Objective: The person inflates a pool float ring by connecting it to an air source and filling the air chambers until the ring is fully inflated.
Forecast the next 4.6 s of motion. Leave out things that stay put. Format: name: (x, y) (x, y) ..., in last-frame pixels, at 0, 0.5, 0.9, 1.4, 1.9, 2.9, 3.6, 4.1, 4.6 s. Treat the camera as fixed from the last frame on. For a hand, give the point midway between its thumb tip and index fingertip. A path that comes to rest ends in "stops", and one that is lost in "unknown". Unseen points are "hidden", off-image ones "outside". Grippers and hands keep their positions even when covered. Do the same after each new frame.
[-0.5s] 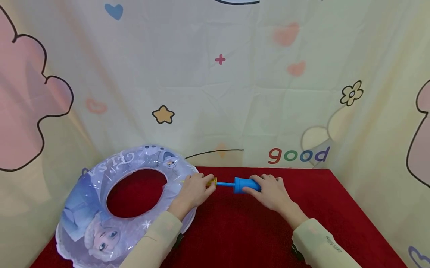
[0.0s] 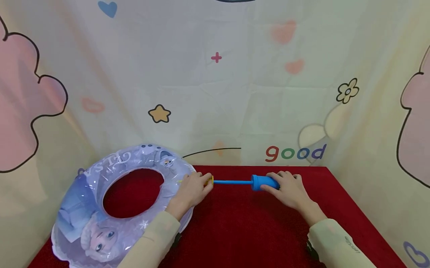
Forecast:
blue hand air pump with yellow nozzle: (261, 182) (228, 181) (234, 181) (260, 181) (232, 180) (263, 180) (231, 182) (248, 182) (265, 180)
right hand: (263, 178) (231, 177) (238, 177) (262, 177) (234, 175) (265, 176) (234, 177) (251, 178) (267, 175)

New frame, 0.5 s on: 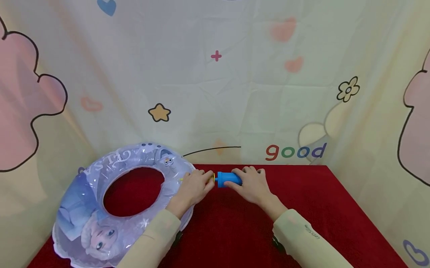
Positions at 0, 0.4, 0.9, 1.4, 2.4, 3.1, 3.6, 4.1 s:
blue hand air pump with yellow nozzle: (228, 179) (234, 179) (259, 180) (232, 178) (263, 179) (230, 180) (248, 181) (265, 178)
right hand: (231, 175) (237, 176) (262, 175) (234, 174) (265, 174) (233, 175) (251, 177) (267, 174)

